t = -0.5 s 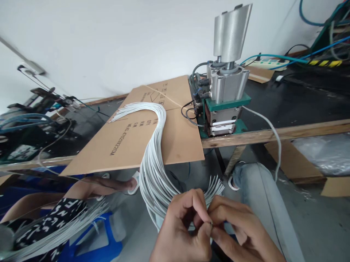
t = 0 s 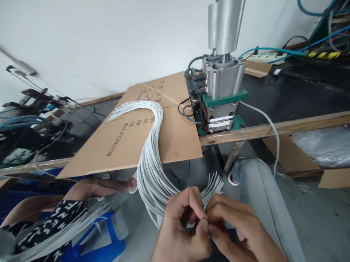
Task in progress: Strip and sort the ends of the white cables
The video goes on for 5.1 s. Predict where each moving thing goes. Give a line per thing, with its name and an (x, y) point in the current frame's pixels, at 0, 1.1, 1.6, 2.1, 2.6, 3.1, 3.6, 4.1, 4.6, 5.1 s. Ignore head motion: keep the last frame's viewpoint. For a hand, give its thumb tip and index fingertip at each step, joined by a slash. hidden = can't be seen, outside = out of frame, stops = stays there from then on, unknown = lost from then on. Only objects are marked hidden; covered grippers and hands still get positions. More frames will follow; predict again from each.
single white cable: (207, 221) (216, 252) (216, 240) (216, 229) (211, 224) (210, 218) (210, 216) (209, 219) stops
left hand: (210, 217)/(198, 225) (221, 249)/(210, 254) unknown

